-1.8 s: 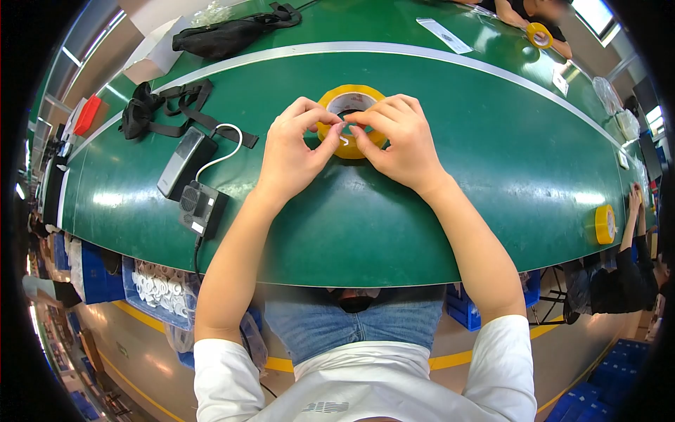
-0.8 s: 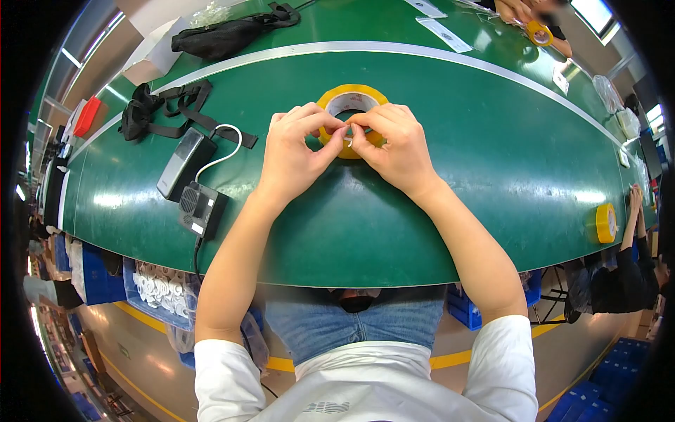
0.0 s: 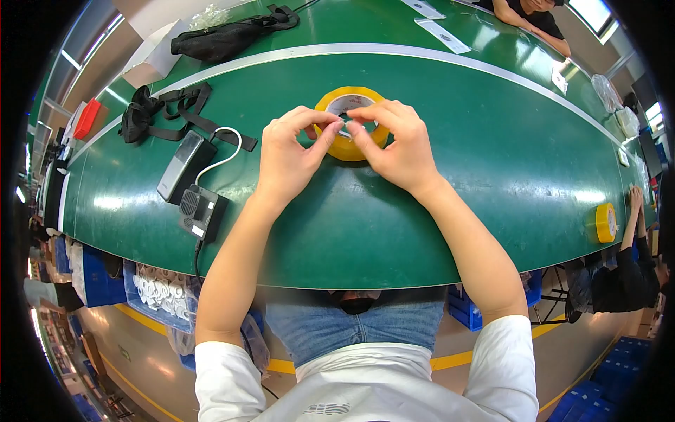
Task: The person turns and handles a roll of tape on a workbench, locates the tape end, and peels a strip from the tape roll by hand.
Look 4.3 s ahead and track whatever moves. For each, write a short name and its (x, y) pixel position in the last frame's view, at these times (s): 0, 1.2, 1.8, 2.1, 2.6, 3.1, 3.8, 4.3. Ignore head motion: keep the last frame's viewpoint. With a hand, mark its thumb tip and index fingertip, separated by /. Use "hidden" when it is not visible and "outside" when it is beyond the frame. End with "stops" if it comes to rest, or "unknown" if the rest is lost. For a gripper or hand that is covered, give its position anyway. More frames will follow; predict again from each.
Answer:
right hand: (353, 128)/(357, 118) (351, 130)/(357, 128) (349, 136)/(356, 132) (351, 135)/(360, 133) (356, 128)/(362, 117) (354, 130)/(356, 124) (352, 135)/(356, 129) (356, 133)/(361, 130)

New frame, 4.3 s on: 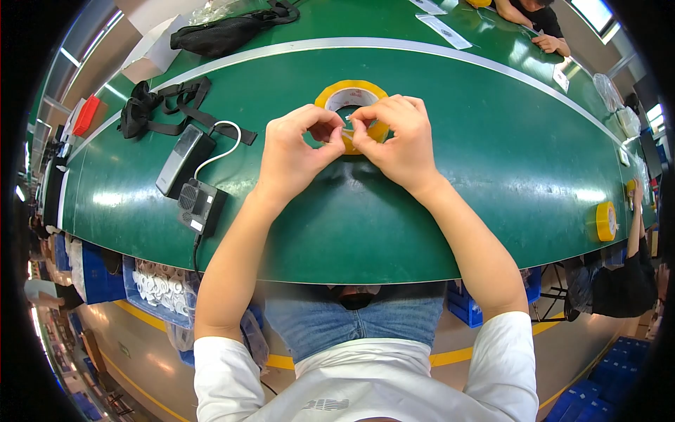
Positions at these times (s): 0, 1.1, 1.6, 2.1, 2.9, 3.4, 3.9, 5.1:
left hand: (339, 132)/(336, 125) (336, 117)/(334, 112) (336, 114)/(338, 110) (336, 119)/(341, 114) (337, 122)/(338, 119) (340, 127)/(342, 124) (347, 129)/(346, 129) (338, 121)/(341, 124)
right hand: (356, 126)/(361, 124) (348, 129)/(351, 123) (351, 127)/(358, 124) (346, 130)/(353, 127) (351, 130)/(346, 116) (358, 126)/(352, 118) stops

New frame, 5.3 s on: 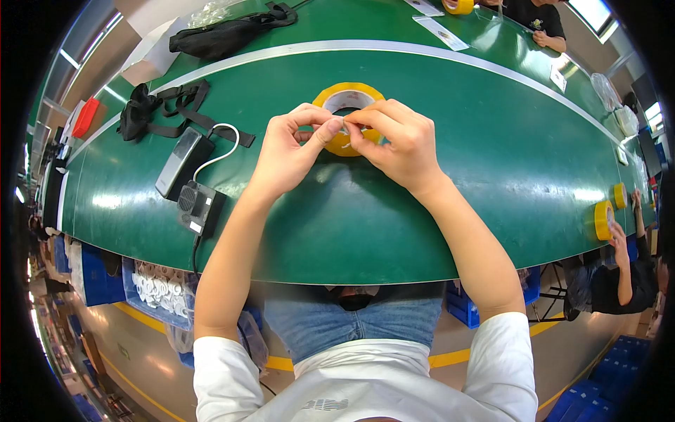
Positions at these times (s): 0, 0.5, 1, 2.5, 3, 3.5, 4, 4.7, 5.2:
small strip of clear tape: (345, 128) (346, 130) (343, 133) (346, 126) (348, 115) (343, 121) (345, 127) (347, 123) (334, 108)
left hand: (340, 126)/(343, 126) (340, 130)/(341, 128) (337, 136)/(338, 130) (335, 137)/(336, 133) (333, 125)/(334, 119) (339, 127)/(339, 121) (341, 134)/(335, 134) (342, 130)/(338, 129) (327, 116)/(329, 106)
right hand: (350, 128)/(355, 122) (351, 125)/(352, 119) (348, 135)/(350, 127) (351, 132)/(350, 126) (360, 117)/(362, 113) (351, 128)/(353, 119) (350, 131)/(357, 128) (349, 126)/(358, 123) (351, 120)/(350, 107)

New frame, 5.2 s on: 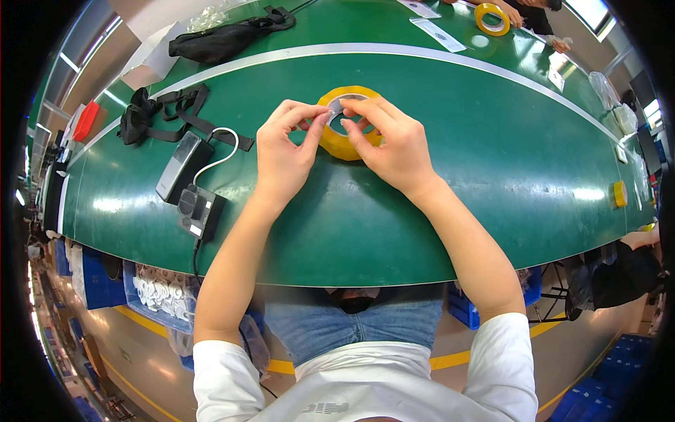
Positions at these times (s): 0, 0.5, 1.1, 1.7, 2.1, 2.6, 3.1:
small strip of clear tape: (331, 112) (343, 122) (344, 124) (334, 116) (332, 114) (343, 122) (360, 121)
left hand: (325, 119)/(327, 110) (333, 127)/(337, 118) (336, 130)/(340, 120) (333, 128)/(335, 105) (334, 125)/(333, 106) (346, 134)/(345, 108) (348, 129)/(347, 124)
right hand: (349, 124)/(347, 110) (348, 129)/(347, 119) (350, 130)/(353, 125) (347, 130)/(347, 111) (345, 133)/(344, 109) (358, 130)/(351, 119) (366, 126)/(366, 107)

